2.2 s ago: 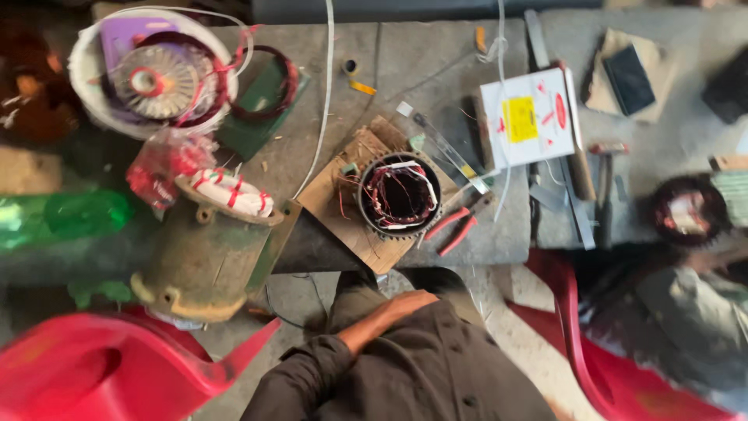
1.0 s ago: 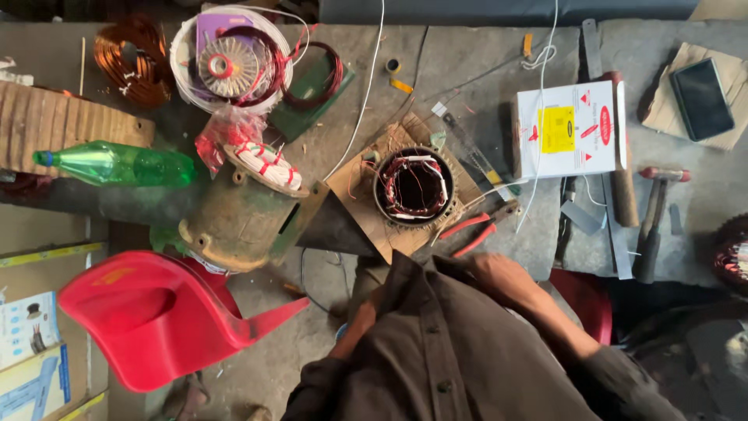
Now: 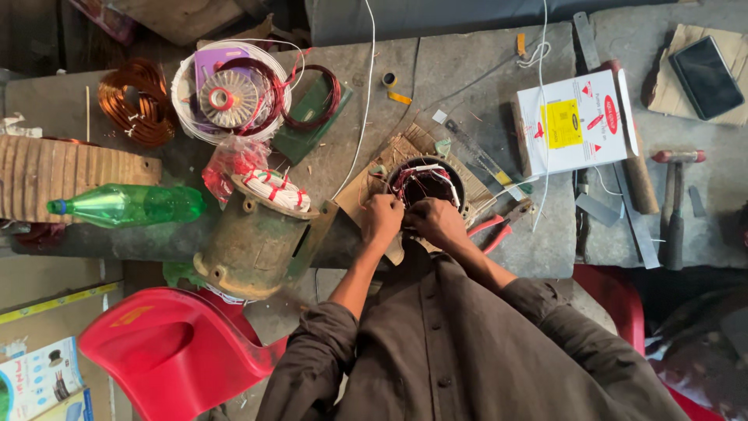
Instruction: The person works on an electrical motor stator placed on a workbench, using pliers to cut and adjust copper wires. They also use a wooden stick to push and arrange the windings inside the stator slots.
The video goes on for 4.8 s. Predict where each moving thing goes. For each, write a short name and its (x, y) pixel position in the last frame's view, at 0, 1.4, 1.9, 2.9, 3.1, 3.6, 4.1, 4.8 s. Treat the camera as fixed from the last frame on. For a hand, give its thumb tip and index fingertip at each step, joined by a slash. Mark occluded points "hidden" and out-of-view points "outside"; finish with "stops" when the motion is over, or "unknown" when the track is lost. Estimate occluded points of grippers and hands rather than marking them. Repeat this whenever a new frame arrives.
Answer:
thin copper wire strand: hidden (404, 185) (412, 205) hidden hidden hidden (387, 207) (391, 178)
left hand: (399, 196)/(396, 202) (404, 189)/(396, 192) (412, 211)/(401, 207) (367, 198)/(370, 202) (369, 213)/(376, 223) (418, 204)/(403, 191) (378, 200)/(376, 200) (379, 174)/(379, 175)
right hand: (408, 218)/(409, 215) (444, 184)/(447, 179) (431, 214)/(436, 201) (470, 215)/(459, 217) (471, 232)/(462, 231) (457, 257)/(450, 241) (433, 242)/(426, 227) (430, 229)/(426, 219)

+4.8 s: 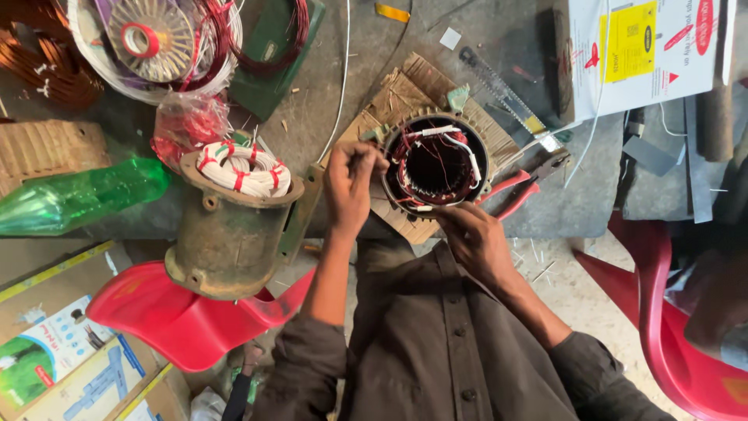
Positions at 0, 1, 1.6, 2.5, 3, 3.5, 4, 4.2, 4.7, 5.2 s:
thin copper wire strand: (388, 161) (396, 184) (397, 212) (368, 227) (378, 233) (373, 241) (369, 243) (363, 223) hidden hidden
left hand: (372, 158)/(372, 157) (390, 180)/(383, 179) (390, 218)/(388, 215) (345, 250)/(333, 256) (362, 252)/(349, 264) (353, 249)/(342, 257) (349, 250)/(334, 265) (338, 239)/(325, 254) (355, 205)/(343, 201) (413, 160)/(403, 148)
right hand: (443, 224)/(437, 210) (406, 194)/(407, 178) (403, 177)/(407, 170) (453, 237)/(442, 217) (455, 187)/(457, 171) (492, 210)/(499, 196) (633, 208)/(543, 200) (602, 146)/(506, 165) (422, 205)/(425, 182) (695, 157)/(694, 153)

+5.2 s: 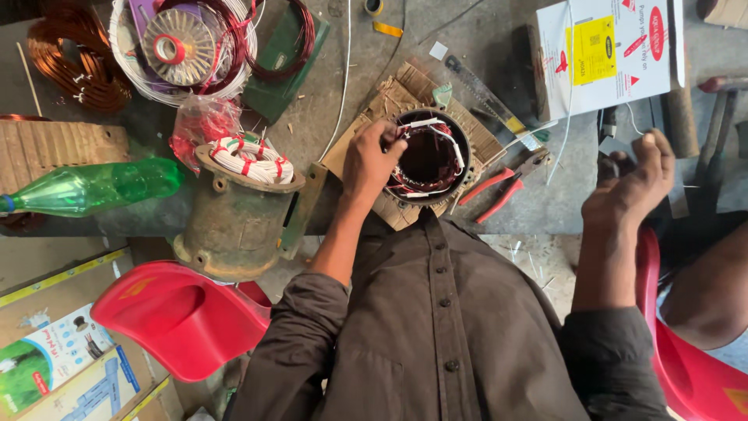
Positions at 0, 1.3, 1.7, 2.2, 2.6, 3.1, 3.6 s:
thin copper wire strand: hidden (480, 173) (443, 101) (444, 114) (444, 126) hidden hidden
left hand: (402, 145)/(393, 134) (405, 151)/(394, 138) (410, 128)/(406, 125) (400, 124)/(393, 127) (368, 102)/(369, 105) (229, 145)/(223, 147) (385, 151)/(386, 152)
right hand: (647, 135)/(648, 133) (447, 142)/(449, 145) (463, 72)/(455, 82) outside/(658, 23) (535, 139)/(528, 142) (622, 140)/(613, 144) (437, 215)/(430, 186)

